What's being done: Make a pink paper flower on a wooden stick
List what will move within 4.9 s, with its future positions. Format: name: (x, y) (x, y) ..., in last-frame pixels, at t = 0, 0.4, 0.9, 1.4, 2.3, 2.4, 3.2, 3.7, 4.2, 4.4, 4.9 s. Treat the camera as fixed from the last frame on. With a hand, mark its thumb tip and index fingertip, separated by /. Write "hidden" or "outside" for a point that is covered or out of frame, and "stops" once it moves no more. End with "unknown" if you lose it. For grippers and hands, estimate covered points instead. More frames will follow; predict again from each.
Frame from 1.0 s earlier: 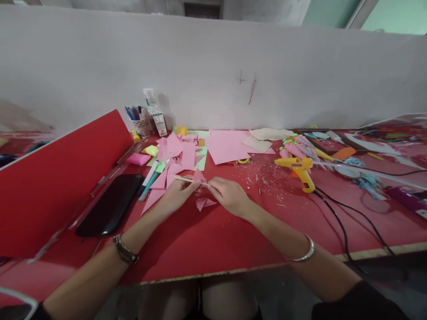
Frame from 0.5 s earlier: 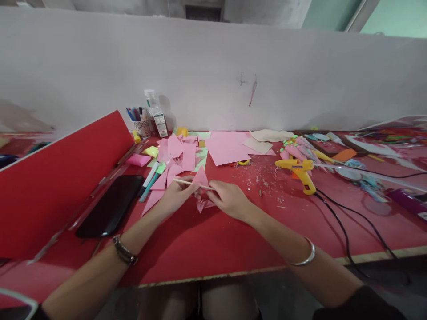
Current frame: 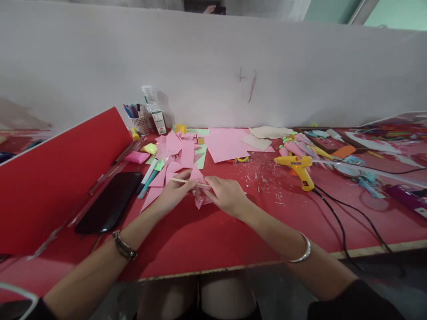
left hand: (200, 182)/(199, 183) (199, 182)/(200, 186) (198, 182)/(198, 188) (202, 182)/(199, 192) (201, 179)/(201, 191) (200, 178)/(202, 190) (200, 176)/(202, 189) (202, 179)/(202, 190) (198, 174)/(202, 186) (199, 175)/(202, 187) (203, 177)/(202, 189)
right hand: (203, 189)/(205, 186) (202, 189)/(202, 187) (201, 189)/(204, 196) (199, 192)/(208, 198) (203, 185)/(212, 197) (203, 185)/(213, 196) (202, 186)/(204, 194) (202, 185)/(208, 199) (205, 186)/(207, 188) (208, 184)/(209, 188) (202, 186)/(205, 206)

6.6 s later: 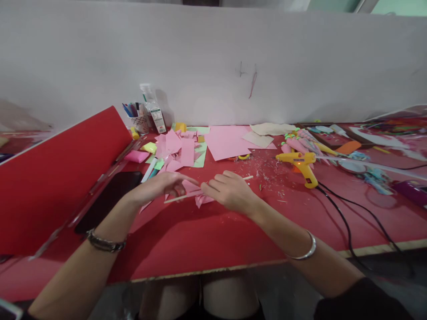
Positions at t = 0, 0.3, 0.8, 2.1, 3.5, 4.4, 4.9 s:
thin wooden stick: (209, 189) (209, 192) (212, 193) (212, 192) (210, 184) (225, 174) (228, 174)
curled pink paper petal: (191, 188) (189, 194) (204, 195) (202, 195) (203, 186) (195, 179) (196, 178)
left hand: (186, 178)/(192, 191) (202, 200)/(194, 213) (195, 196)/(192, 201) (197, 197)/(193, 206) (192, 185)/(192, 192) (192, 180)/(181, 181) (201, 182)/(199, 191)
right hand: (206, 188)/(204, 190) (204, 194)/(203, 196) (206, 197)/(215, 198) (202, 198)/(208, 197) (207, 187)/(205, 187) (221, 176)/(217, 175) (216, 173)/(213, 167)

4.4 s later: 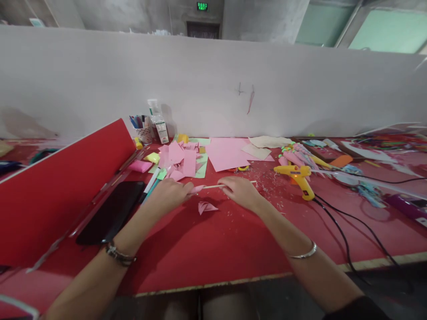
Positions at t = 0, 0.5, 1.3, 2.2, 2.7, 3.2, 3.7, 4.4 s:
left hand: (194, 191)/(183, 192) (203, 193)/(201, 202) (206, 194)/(211, 187) (203, 191)/(202, 189) (201, 193)/(202, 183) (199, 189)/(202, 188) (198, 188)/(201, 185) (203, 195)/(206, 181)
right hand: (222, 187)/(217, 186) (217, 184)/(214, 178) (208, 193)/(204, 193) (211, 189)/(208, 192) (211, 192)/(206, 194) (207, 196)/(205, 197) (207, 195)/(206, 198) (205, 196)/(208, 198)

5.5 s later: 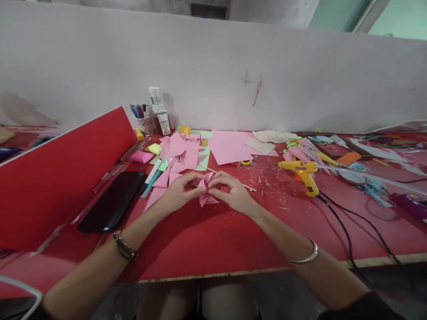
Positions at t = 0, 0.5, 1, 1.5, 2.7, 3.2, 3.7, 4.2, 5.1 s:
left hand: (207, 189)/(207, 185) (204, 184)/(207, 180) (202, 181)/(207, 179) (208, 192)/(209, 173) (202, 188)/(206, 172) (203, 186)/(207, 177) (203, 184)/(207, 178) (200, 186)/(199, 183) (199, 179)/(204, 177)

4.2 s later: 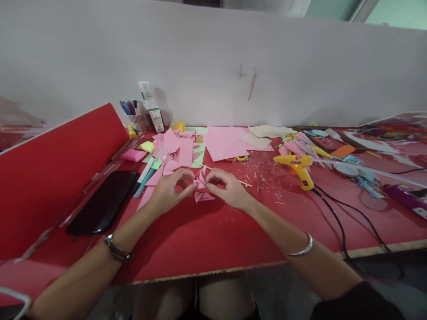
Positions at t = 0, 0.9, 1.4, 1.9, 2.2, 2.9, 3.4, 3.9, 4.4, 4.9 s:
left hand: (194, 184)/(193, 181) (192, 177)/(198, 174) (197, 182)/(203, 175) (196, 180)/(200, 178) (197, 180)/(201, 182) (198, 180)/(203, 180) (200, 183)/(202, 180) (200, 186)/(206, 177) (199, 183)/(206, 176) (198, 180)/(201, 175)

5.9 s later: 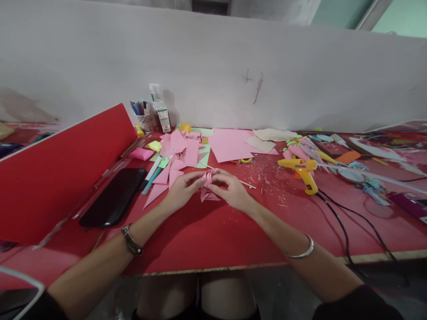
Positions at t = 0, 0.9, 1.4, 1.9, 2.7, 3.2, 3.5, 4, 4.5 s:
curled pink paper petal: (208, 180) (208, 179) (198, 178) (201, 178) (206, 179) (213, 173) (215, 177) (215, 175) (214, 174)
folded pink paper triangle: (209, 196) (209, 196) (209, 196) (209, 196) (209, 196) (209, 196) (210, 196) (207, 198) (201, 190)
left hand: (208, 179)/(213, 175) (205, 181)/(212, 179) (197, 174)/(199, 176) (197, 179)/(198, 178) (195, 177)/(193, 184) (203, 184)/(201, 183) (208, 197)/(209, 191) (201, 190)/(204, 190) (203, 182)/(202, 188)
right hand: (207, 186)/(206, 188) (208, 185)/(210, 191) (210, 187)/(206, 190) (209, 184)/(206, 179) (216, 178)/(212, 180) (220, 177)/(218, 179) (220, 182)/(219, 183) (223, 179)/(222, 178) (215, 187)/(206, 185)

